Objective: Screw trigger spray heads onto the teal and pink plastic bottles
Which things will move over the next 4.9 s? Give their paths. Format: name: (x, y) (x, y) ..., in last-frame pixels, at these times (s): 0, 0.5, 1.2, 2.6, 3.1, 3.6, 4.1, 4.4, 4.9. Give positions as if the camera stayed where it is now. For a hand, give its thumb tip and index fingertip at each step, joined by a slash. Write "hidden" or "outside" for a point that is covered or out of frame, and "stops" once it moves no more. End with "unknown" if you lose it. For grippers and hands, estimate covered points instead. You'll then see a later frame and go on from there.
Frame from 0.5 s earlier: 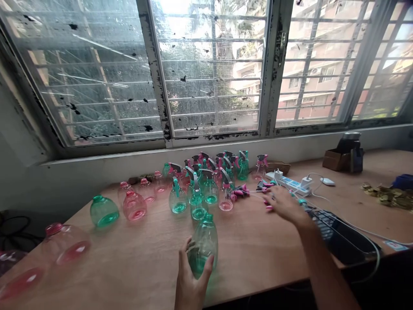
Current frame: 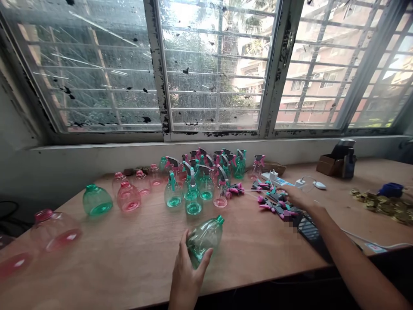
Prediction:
teal plastic bottle: (204, 239) (206, 245) (210, 250) (208, 262) (211, 261) (212, 263) (211, 262) (210, 262) (208, 260)
teal and grey trigger spray head: hidden hidden (284, 200) (245, 248) (248, 246) (252, 245) (250, 244) (250, 243) (247, 250)
left hand: (206, 247)/(188, 231) (207, 253)/(192, 233) (207, 257)/(198, 237) (204, 289)/(194, 235) (201, 266)/(198, 242) (206, 295)/(195, 235) (194, 261)/(188, 233) (205, 279)/(194, 236) (190, 259)/(190, 234)

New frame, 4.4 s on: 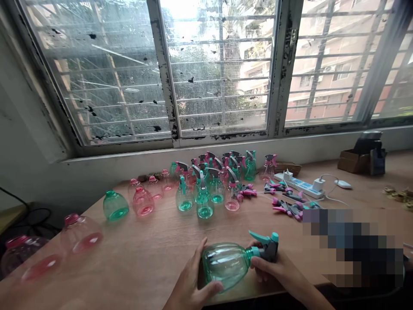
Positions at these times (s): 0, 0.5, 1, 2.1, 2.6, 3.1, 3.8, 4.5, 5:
teal and grey trigger spray head: (266, 246) (263, 254) (265, 251) (266, 256) (266, 253) (266, 252) (265, 251) (266, 250) (265, 255)
left hand: (220, 283)/(207, 238) (204, 261)/(203, 236) (218, 292)/(206, 237) (215, 277)/(205, 237) (223, 292)/(206, 236) (212, 271)/(202, 235) (206, 287)/(201, 234) (218, 301)/(207, 239) (210, 279)/(206, 239)
right hand: (252, 257)/(249, 249) (248, 265)/(245, 253) (250, 261)/(247, 252) (249, 267)/(249, 257) (250, 262)/(247, 250) (251, 265)/(246, 256) (253, 261)/(247, 250) (253, 260)/(249, 252) (250, 265)/(250, 262)

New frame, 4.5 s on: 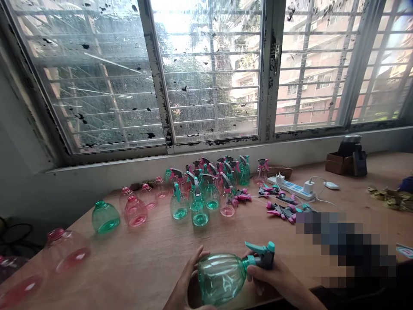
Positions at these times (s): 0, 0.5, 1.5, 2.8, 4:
teal and grey trigger spray head: (261, 257) (261, 262) (262, 256) (262, 261) (262, 270)
left hand: outside/(203, 249) (206, 291)/(202, 249) (211, 298)/(201, 248) (206, 290)/(200, 246) (193, 297)/(201, 248)
right hand: (249, 268)/(245, 259) (246, 274)/(246, 270) (248, 265)/(243, 255) (246, 273)/(244, 265) (246, 285)/(244, 272)

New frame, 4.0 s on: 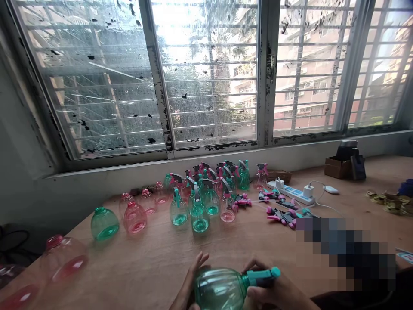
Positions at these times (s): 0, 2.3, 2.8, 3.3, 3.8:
teal plastic bottle: (220, 289) hidden (217, 285) stops
right hand: (247, 294)/(245, 280) (247, 289)/(246, 278) (245, 293)/(242, 278) (246, 285)/(247, 277) (245, 289)/(245, 279)

